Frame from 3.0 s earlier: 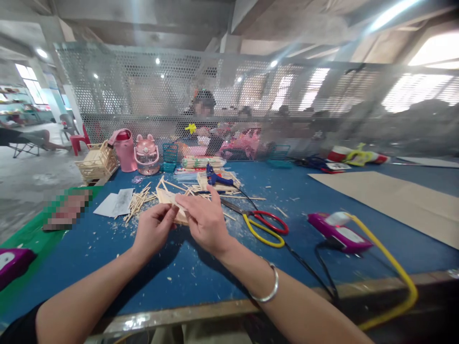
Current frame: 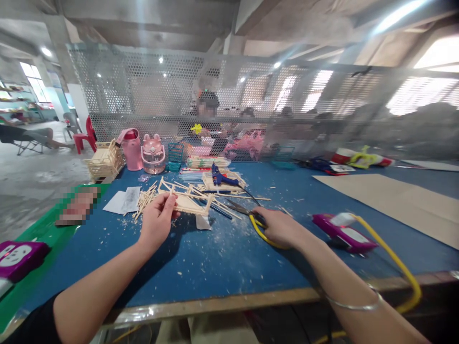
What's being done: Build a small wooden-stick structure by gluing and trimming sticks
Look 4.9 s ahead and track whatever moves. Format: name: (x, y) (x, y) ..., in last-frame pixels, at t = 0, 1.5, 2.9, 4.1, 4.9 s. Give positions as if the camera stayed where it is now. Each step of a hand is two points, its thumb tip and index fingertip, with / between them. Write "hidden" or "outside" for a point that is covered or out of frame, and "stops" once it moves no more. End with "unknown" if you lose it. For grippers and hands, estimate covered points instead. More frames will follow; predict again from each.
wooden-stick tray with rails: (186, 203) (171, 193) (169, 187) (166, 192) (165, 192)
scissors with red and yellow handles: (255, 218) (198, 214) (213, 206) (210, 207) (229, 219)
left hand: (177, 195)/(179, 200) (185, 202)/(188, 205) (182, 203)/(185, 206) (183, 206)/(181, 214) (189, 209)/(184, 217)
right hand: (267, 228)/(251, 214) (179, 227)/(189, 211) (198, 215)/(204, 202) (207, 215)/(214, 203) (229, 229)/(235, 222)

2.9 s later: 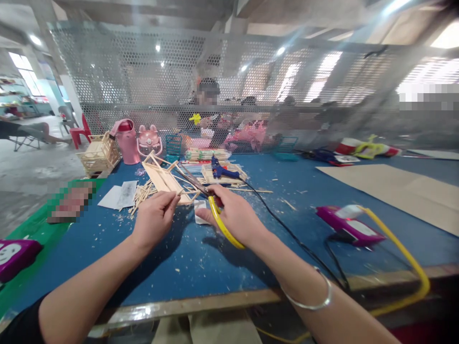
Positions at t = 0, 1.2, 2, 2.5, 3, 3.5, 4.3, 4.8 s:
wooden-stick tray with rails: (165, 181) (163, 186) (161, 186) (163, 186) (192, 176) (206, 176) (204, 175) (205, 183)
scissors with red and yellow handles: (212, 200) (210, 201) (231, 214) (237, 182) (229, 182) (241, 179) (245, 183) (242, 186)
left hand: (179, 197)/(182, 200) (181, 201)/(179, 208) (187, 203)/(182, 211) (179, 198)/(179, 203) (172, 190)/(177, 193) (176, 196)/(177, 185) (174, 194)/(173, 209) (165, 198)/(171, 200)
right hand: (197, 209)/(204, 195) (207, 209)/(213, 197) (230, 224)/(237, 216) (229, 187)/(235, 184) (222, 165)/(216, 179) (220, 178)/(228, 173) (215, 188)/(233, 173) (224, 179)/(221, 179)

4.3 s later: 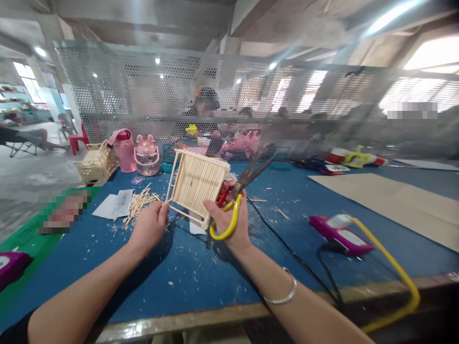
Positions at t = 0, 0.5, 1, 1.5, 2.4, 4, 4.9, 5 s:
wooden-stick tray with rails: (196, 185) (199, 193) (191, 202) (186, 205) (171, 200) (139, 181) (151, 186) (150, 185)
scissors with red and yellow handles: (235, 194) (234, 197) (220, 199) (215, 199) (217, 194) (190, 223) (193, 219) (194, 217)
left hand: (168, 204)/(167, 220) (159, 209)/(165, 210) (172, 211)/(177, 213) (172, 210)/(178, 211) (154, 197)/(161, 201) (168, 202)/(166, 202) (177, 211)/(176, 209) (177, 210)/(176, 208)
right hand: (207, 199)/(225, 185) (217, 189)/(214, 189) (206, 194)/(198, 197) (204, 190)/(201, 201) (206, 194)/(205, 196) (184, 227)/(182, 234) (179, 231)/(184, 220) (181, 230)/(184, 220)

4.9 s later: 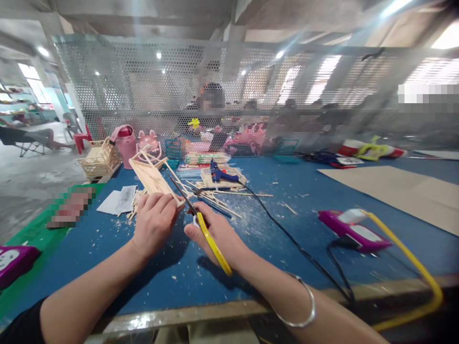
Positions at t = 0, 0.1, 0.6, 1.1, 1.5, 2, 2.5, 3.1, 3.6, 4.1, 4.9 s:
wooden-stick tray with rails: (153, 181) (152, 179) (153, 179) (152, 179) (152, 178) (151, 179) (154, 178) (185, 196) (203, 214) (205, 236) (205, 235)
scissors with red and yellow handles: (196, 213) (198, 212) (196, 214) (197, 214) (197, 214) (197, 214) (197, 213) (241, 189) (238, 196) (234, 198) (229, 202)
left hand: (180, 205)/(179, 204) (180, 204)/(179, 202) (180, 204)/(178, 204) (179, 204)/(177, 204) (177, 205)/(177, 207) (177, 204)/(176, 207) (179, 206)/(178, 206) (164, 201)/(173, 203) (151, 192)/(163, 188) (165, 191)/(176, 198) (165, 188)/(166, 196)
right hand: (182, 226)/(187, 215) (184, 225)/(187, 215) (182, 232)/(183, 213) (192, 237)/(182, 212) (192, 237)/(182, 214) (194, 234)/(183, 215) (191, 232)/(184, 215) (223, 180)/(226, 184) (212, 201)/(202, 194) unknown

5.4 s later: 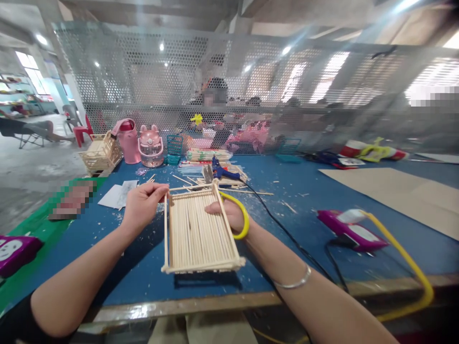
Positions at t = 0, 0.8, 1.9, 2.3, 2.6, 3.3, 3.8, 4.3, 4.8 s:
wooden-stick tray with rails: (199, 229) (206, 188) (204, 186) (210, 183) (196, 189) (174, 183) (184, 184) (185, 187) (167, 183)
scissors with red and yellow handles: (224, 197) (234, 197) (237, 195) (239, 198) (230, 202) (291, 192) (221, 195) (217, 201) (210, 199)
left hand: (169, 187)/(169, 192) (195, 213)/(193, 213) (192, 213)/(195, 212) (185, 208)/(187, 206) (188, 213)/(200, 208) (173, 198)/(185, 194) (187, 207)/(194, 205) (194, 217)/(187, 197) (177, 196)/(176, 205)
right hand: (205, 211)/(201, 211) (214, 195)/(215, 187) (215, 192)/(220, 179) (220, 191)/(220, 182) (207, 194)/(206, 188) (258, 181)/(264, 179) (202, 196)/(209, 191) (200, 199)/(206, 194) (193, 198)/(197, 196)

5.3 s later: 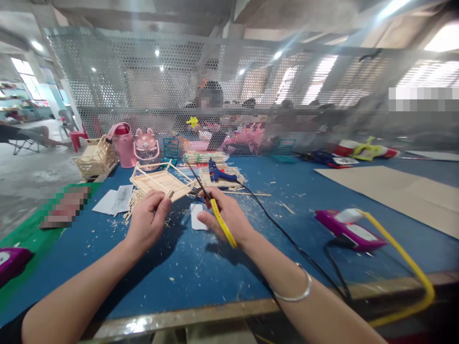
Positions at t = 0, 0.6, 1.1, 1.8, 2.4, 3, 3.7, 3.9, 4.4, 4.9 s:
wooden-stick tray with rails: (161, 183) (162, 176) (165, 176) (167, 187) (164, 177) (171, 187) (168, 188) (168, 184) (169, 178) (170, 182)
scissors with red and yellow handles: (211, 201) (198, 210) (200, 213) (205, 205) (197, 212) (227, 193) (206, 206) (199, 210) (199, 214) (265, 205)
left hand: (169, 199)/(171, 208) (171, 204)/(176, 208) (172, 206)/(175, 210) (173, 204)/(175, 211) (174, 208)/(178, 210) (174, 206)/(175, 213) (170, 200)/(174, 206) (171, 202)/(174, 210) (171, 206)/(176, 210) (168, 202)/(172, 210)
right hand: (194, 215)/(200, 200) (185, 241)/(188, 204) (185, 234)/(194, 217) (187, 225)/(192, 202) (184, 247)/(186, 208) (213, 196)/(214, 192) (192, 217)/(197, 201) (182, 238)/(189, 206) (186, 244)/(190, 210) (240, 211)/(226, 194)

